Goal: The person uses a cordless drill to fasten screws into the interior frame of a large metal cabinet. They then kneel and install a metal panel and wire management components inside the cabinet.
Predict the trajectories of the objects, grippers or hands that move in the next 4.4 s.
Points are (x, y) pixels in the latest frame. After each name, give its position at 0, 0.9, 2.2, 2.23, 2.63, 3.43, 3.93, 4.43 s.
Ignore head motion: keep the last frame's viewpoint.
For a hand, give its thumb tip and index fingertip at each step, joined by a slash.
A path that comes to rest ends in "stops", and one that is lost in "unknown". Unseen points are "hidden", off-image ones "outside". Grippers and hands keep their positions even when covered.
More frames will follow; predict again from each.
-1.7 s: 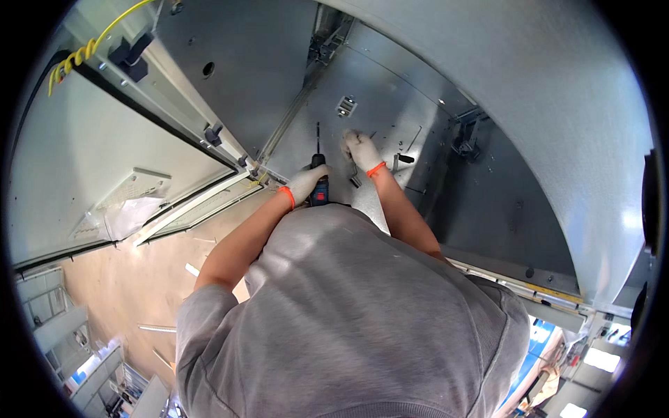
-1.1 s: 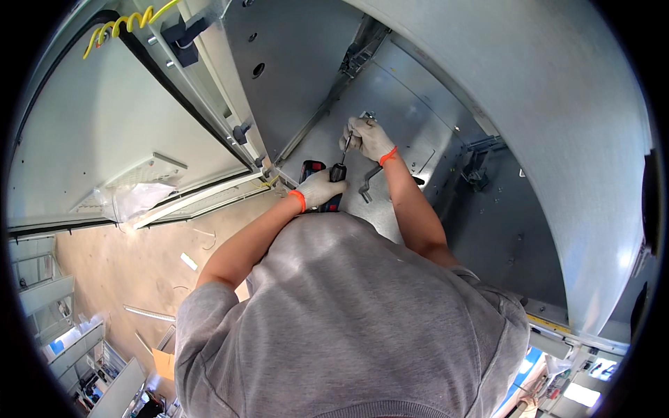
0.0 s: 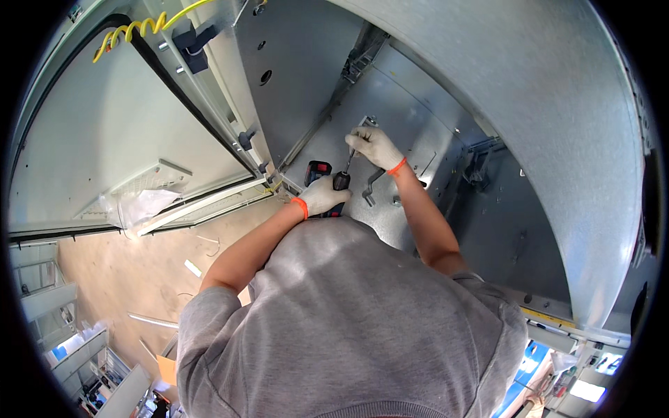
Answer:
blue cordless drill: (338, 191) (389, 179) (373, 183) (372, 183) (393, 165) (410, 153) stops
small metal screw: (354, 150) (381, 86) (281, 98) (279, 99) (261, 47) stops
left hand: (349, 194)/(339, 194) (401, 158)/(393, 163) (281, 107)/(298, 100) (279, 108)/(297, 100) (260, 61)/(289, 46) (256, 60)/(291, 34) (258, 62)/(293, 41) (264, 60)/(290, 43)
right hand: (347, 138)/(357, 149) (376, 179)/(384, 164) (349, 187)/(350, 187) (349, 187)/(351, 186) (355, 171)/(356, 174) (377, 168)/(374, 166) (378, 166)/(380, 168) (369, 170)/(371, 162)

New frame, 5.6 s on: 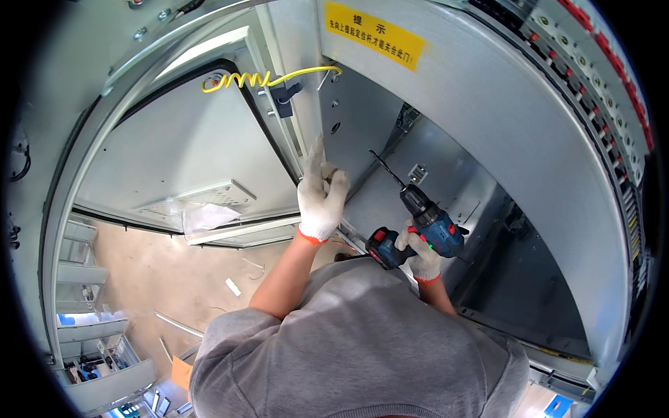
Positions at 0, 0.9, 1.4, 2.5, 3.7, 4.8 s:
blue cordless drill: (431, 222) (390, 329) (364, 327) hidden (378, 402) (333, 289)
left hand: (332, 171)/(323, 142) (350, 350)/(338, 348) (312, 360)/(299, 358) unknown
right hand: (409, 237)/(409, 228) (380, 340)/(385, 334) (359, 335)/(365, 329) (340, 412)/(341, 413) (369, 406)/(372, 406) (342, 292)/(341, 287)

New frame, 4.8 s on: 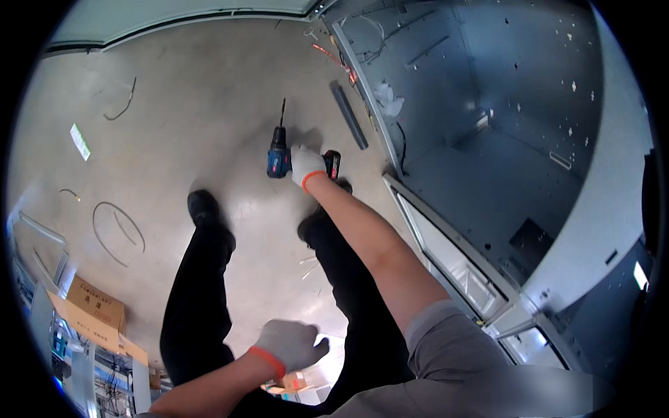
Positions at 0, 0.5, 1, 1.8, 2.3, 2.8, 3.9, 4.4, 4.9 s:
gray slotted metal panel: hidden hidden hidden hidden hidden hidden (430, 46) (459, 40) (434, 54)
left hand: (330, 341)/(307, 344) (294, 296)/(279, 294) (298, 322)/(291, 308) (228, 330)/(236, 315) (271, 328)/(266, 312) (295, 224)/(289, 220) (286, 101)/(285, 81) (281, 82)/(277, 73) (419, 100)/(434, 81)
right hand: (297, 168)/(296, 155) (295, 172)/(294, 155) (334, 53)/(336, 51) (378, 82)/(383, 82) (401, 53)/(407, 55) (431, 58)/(431, 64) (441, 52)/(439, 54) (477, 56)/(476, 53) (447, 55)/(438, 55)

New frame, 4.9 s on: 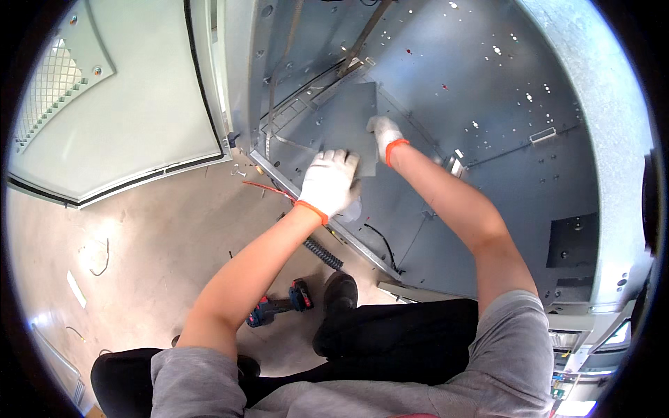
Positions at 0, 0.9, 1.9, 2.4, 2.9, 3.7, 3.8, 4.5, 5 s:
gray slotted metal panel: (350, 127) (339, 70) (339, 44) (338, 71) (344, 74) (349, 35) (345, 28) outside outside
left hand: (354, 185)/(356, 155) (316, 132)/(309, 117) (313, 101)/(304, 81) (289, 109)/(316, 119) (309, 120)/(319, 121) (238, 216)/(231, 211) (240, 220)/(231, 209) stops
right hand: (370, 122)/(364, 129) (363, 51)/(324, 80) outside/(347, 10) (377, 32)/(340, 40) (380, 34)/(348, 47) (371, 8)/(351, 15) (368, 0)/(350, 8) outside outside

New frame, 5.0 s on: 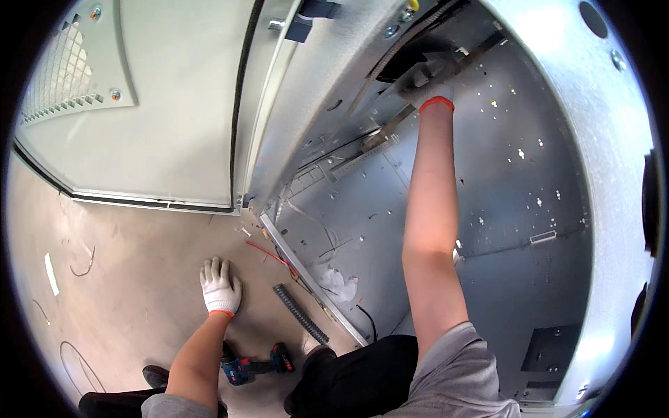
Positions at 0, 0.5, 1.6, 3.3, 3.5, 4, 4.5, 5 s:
gray slotted metal panel: (421, 71) (424, 67) (392, 128) (343, 281) (302, 305) (248, 303) (232, 296) (227, 288)
left hand: (235, 279)/(226, 262) (236, 281)/(228, 262) (236, 280)/(228, 262) (313, 261)/(329, 277) (287, 272)/(321, 268) (233, 281)/(258, 274) (198, 286)/(218, 273) (212, 283)/(220, 286)
right hand: (446, 58)/(428, 68) (450, 50)/(433, 59) (429, 98)/(403, 88) (357, 277)/(345, 270) (312, 312)/(302, 277) (255, 318)/(249, 279) (240, 290)/(239, 271) (267, 255)/(269, 253)

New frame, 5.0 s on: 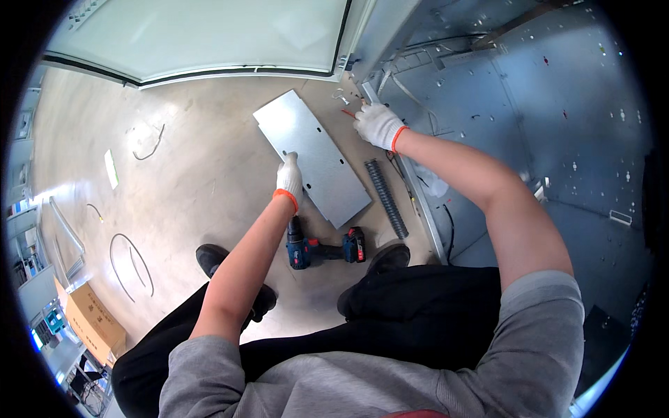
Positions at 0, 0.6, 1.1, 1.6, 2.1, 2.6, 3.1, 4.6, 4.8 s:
small white plastic tube: hidden (350, 86) (362, 55) (366, 70) (340, 117) hidden hidden hidden hidden
left hand: (295, 152)/(302, 158) (309, 154)/(300, 165) (317, 48)/(364, 40) (415, 88)/(411, 34) (264, 40)/outside (345, 57)/(395, 60) (249, 102)/(237, 98) (316, 150)/(313, 135) (322, 148)/(320, 132)
right hand: (362, 129)/(364, 128) (347, 79)/(358, 99) (369, 50)/(361, 77) (406, 115)/(390, 93) (390, 137)/(384, 99) (382, 99)/(390, 100) (473, 129)/(480, 133) (447, 102)/(446, 102) (475, 129)/(480, 125)

